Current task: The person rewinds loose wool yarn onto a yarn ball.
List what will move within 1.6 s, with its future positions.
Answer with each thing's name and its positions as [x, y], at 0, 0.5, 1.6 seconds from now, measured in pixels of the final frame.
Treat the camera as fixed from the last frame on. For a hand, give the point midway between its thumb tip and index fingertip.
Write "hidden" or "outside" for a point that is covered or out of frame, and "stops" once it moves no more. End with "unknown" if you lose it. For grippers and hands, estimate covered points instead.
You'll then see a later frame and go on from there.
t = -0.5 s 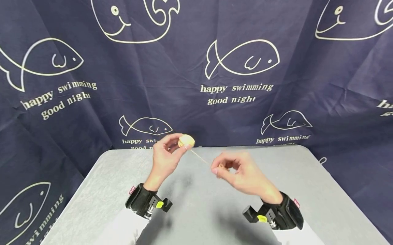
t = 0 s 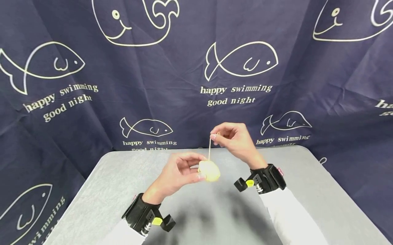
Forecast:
pale yellow yarn ball: [209, 171] [192, 142] [198, 157]
left hand: [206, 169] [189, 144] [195, 156]
right hand: [209, 137] [200, 166] [204, 154]

